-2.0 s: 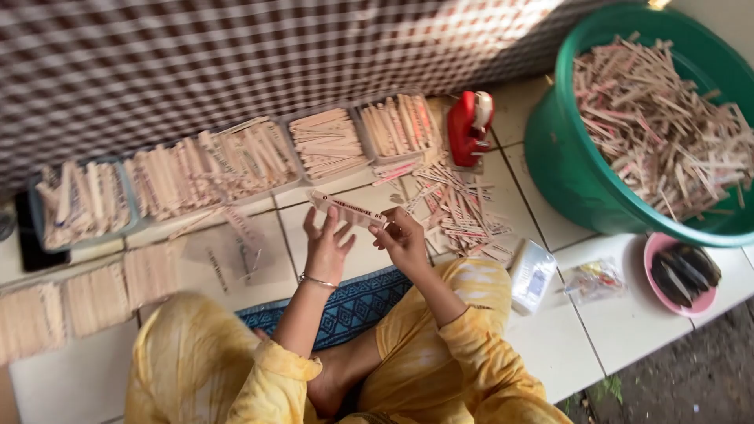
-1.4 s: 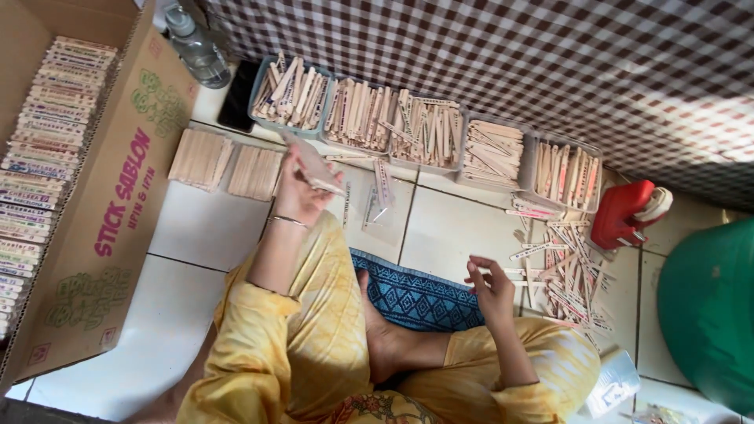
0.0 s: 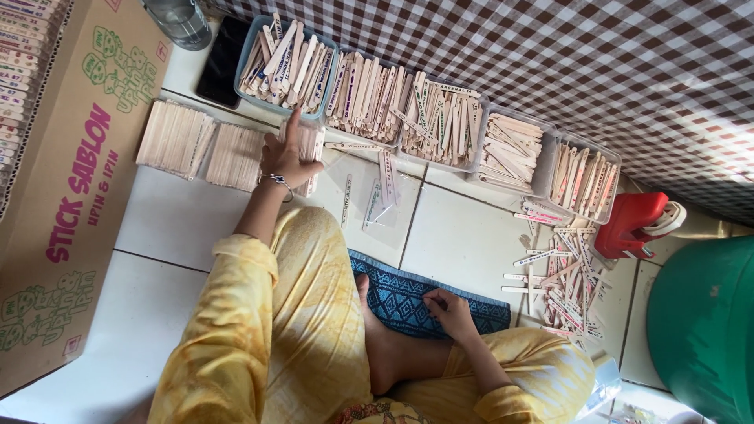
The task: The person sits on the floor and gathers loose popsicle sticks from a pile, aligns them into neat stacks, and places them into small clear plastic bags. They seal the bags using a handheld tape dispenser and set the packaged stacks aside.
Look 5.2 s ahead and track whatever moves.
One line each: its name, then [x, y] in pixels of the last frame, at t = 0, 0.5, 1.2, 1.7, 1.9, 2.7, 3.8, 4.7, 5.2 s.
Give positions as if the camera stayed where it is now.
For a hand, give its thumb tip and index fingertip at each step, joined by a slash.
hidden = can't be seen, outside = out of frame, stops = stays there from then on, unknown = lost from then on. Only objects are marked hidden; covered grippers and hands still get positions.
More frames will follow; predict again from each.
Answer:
stack of bagged popsicle sticks: [304, 155] [296, 153] [297, 164] [285, 169] [290, 166] [276, 171] stops
bunch of printed popsicle sticks: [570, 280] [570, 280] [570, 280] [570, 280] [570, 280] [570, 280] [557, 260] [562, 249] [624, 268]
empty clear plastic bag: hidden hidden hidden hidden hidden hidden hidden [447, 221] [466, 228]
left hand: [317, 167]/[295, 111] [294, 141]/[299, 127] [289, 167]/[279, 154] [292, 170]/[263, 142] [307, 189]/[266, 140] [487, 299]/[517, 282] [529, 273]/[530, 248] [444, 263]/[447, 237] [539, 271]/[529, 205]
right hand: [428, 301]/[425, 300] [428, 301]/[425, 301] [427, 300]/[425, 300] [428, 297]/[427, 296] [445, 301]/[444, 296] [560, 336]/[588, 305] [546, 266]/[583, 262] [543, 275]/[570, 273] [593, 291]/[625, 288]

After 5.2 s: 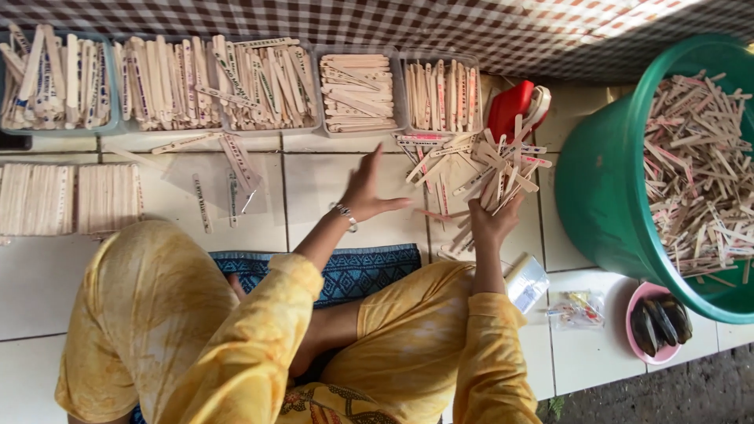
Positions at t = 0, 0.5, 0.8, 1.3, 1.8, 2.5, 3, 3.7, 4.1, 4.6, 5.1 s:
bunch of printed popsicle sticks: [501, 171] [439, 185] [448, 178] [396, 186] [398, 183] [423, 197] [426, 195] [405, 190] [410, 186] [386, 190] [333, 169]
empty clear plastic bag: [311, 191] [311, 191] [311, 191] [311, 191] [294, 186] [300, 188] stops
single printed popsicle stick: hidden hidden hidden hidden hidden hidden [403, 199] [387, 259] [387, 259] [387, 259] [366, 251]
left hand: [409, 205]/[382, 141] [452, 223]/[457, 179] [458, 214]/[443, 161] [385, 224]/[383, 209] [312, 221]/[300, 195] [431, 240]/[423, 178] [435, 219]/[435, 170] [420, 191]/[401, 190] [407, 196]/[401, 183] [395, 193]/[389, 189] [344, 158]/[331, 151]
right hand: [477, 204]/[504, 191] [434, 191]/[453, 186] [439, 186]/[454, 180] [376, 220]/[409, 161] [404, 207]/[414, 192] [414, 184]/[442, 173] [408, 186]/[427, 176] [383, 221]/[398, 194] [447, 178]/[442, 188] [385, 184]/[396, 160] [371, 271]/[377, 252]

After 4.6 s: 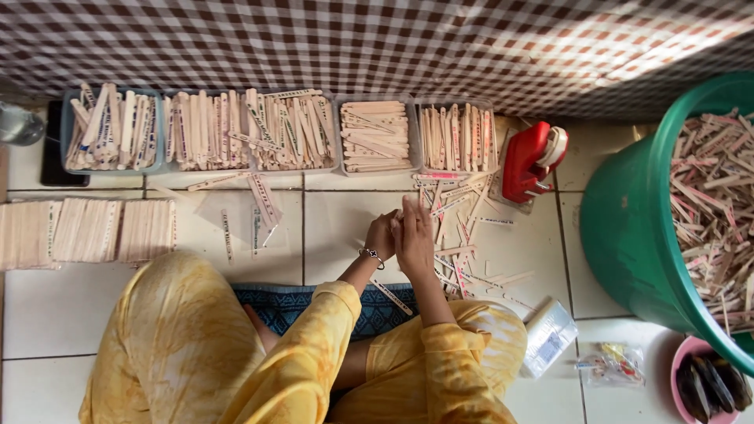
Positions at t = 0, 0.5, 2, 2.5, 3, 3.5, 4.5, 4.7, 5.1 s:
bunch of printed popsicle sticks: [396, 226] [347, 205] [375, 258] [359, 243] [326, 288] [317, 299] [307, 293] stops
single printed popsicle stick: [391, 296] [379, 286] hidden hidden hidden hidden hidden hidden hidden
left hand: [407, 228]/[402, 225] [357, 194]/[346, 188] [388, 266]/[385, 248] [373, 244]/[367, 232] [351, 287]/[343, 276] [339, 298]/[330, 288] [337, 289]/[325, 278] [337, 287]/[326, 277] [336, 286]/[326, 271]
right hand: [392, 220]/[403, 197] [383, 306]/[390, 288] [361, 259]/[363, 240] [369, 259]/[370, 242] [339, 292]/[342, 285] [329, 307]/[336, 294] [324, 299]/[328, 287] [325, 296]/[330, 285] [339, 288]/[335, 285]

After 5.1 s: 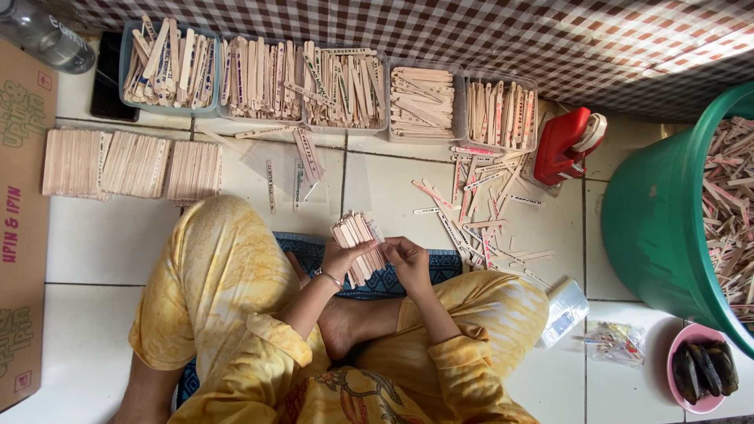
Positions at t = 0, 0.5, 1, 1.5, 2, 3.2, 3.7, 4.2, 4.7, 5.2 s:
left hand: [381, 243]/[369, 229] [381, 245]/[369, 234] [378, 248]/[368, 237] [384, 247]/[373, 237] [381, 250]/[372, 236] [377, 248]/[368, 235] [376, 244]/[367, 236] [377, 245]/[369, 233] [367, 229]/[354, 210] [364, 227]/[353, 216]
right hand: [384, 245]/[380, 242] [374, 250]/[376, 242] [380, 248]/[384, 240] [373, 253]/[380, 242] [379, 246]/[382, 240] [374, 250]/[385, 241] [376, 250]/[387, 241] [382, 245]/[395, 240] [369, 256]/[382, 238] [381, 238]/[383, 240]

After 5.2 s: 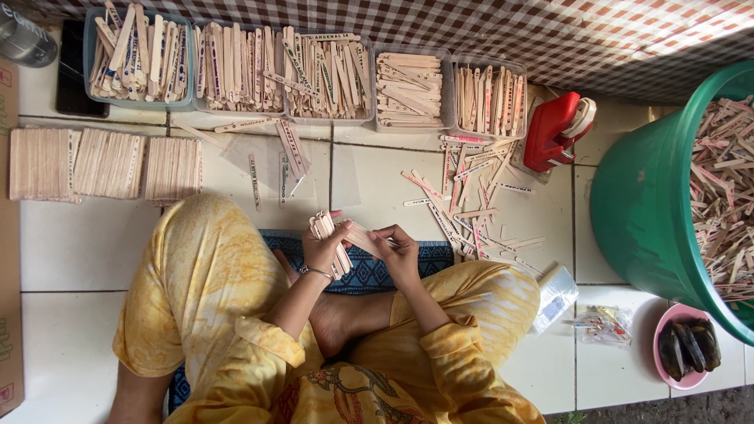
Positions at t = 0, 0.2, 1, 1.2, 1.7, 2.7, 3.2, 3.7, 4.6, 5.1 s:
bunch of printed popsicle sticks: [342, 243] [340, 243] [350, 249] [355, 247] [396, 224] [397, 217] [397, 219] [400, 218] stops
left hand: [352, 223]/[340, 211] [353, 222]/[342, 215] [363, 234]/[352, 224] [366, 230]/[353, 216] [395, 213]/[392, 213] [407, 208]/[394, 210] [406, 211]/[394, 212] [413, 214]/[399, 209] [410, 208]/[401, 205] [408, 208]/[396, 209]
right hand: [370, 234]/[372, 235] [374, 235]/[375, 239] [358, 265]/[361, 236] [371, 260]/[373, 228] [400, 224]/[413, 201] [408, 217]/[427, 195] [410, 218]/[428, 194] [412, 223]/[431, 191] [411, 224]/[435, 191] [417, 217]/[443, 186]

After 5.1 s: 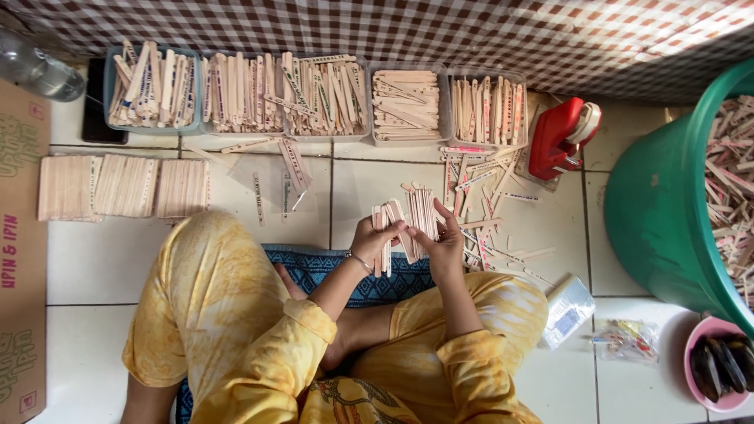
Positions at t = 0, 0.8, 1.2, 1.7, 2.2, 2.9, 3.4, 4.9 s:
bunch of printed popsicle sticks: [404, 228] [398, 228] [402, 230] [398, 229] [397, 231] [409, 224] [444, 206] [453, 203]
left hand: [407, 220]/[396, 222] [402, 224]/[394, 225] [402, 224]/[394, 224] [397, 226]/[392, 229] [392, 224]/[386, 223] [398, 211]/[397, 219] [438, 205]/[438, 201] [437, 205]/[434, 195]
right hand: [414, 229]/[440, 198] [403, 236]/[422, 207] [411, 232]/[436, 202] [404, 235]/[420, 207] [399, 238]/[420, 206] [400, 242]/[436, 195] [434, 214]/[478, 182] [442, 216]/[494, 181]

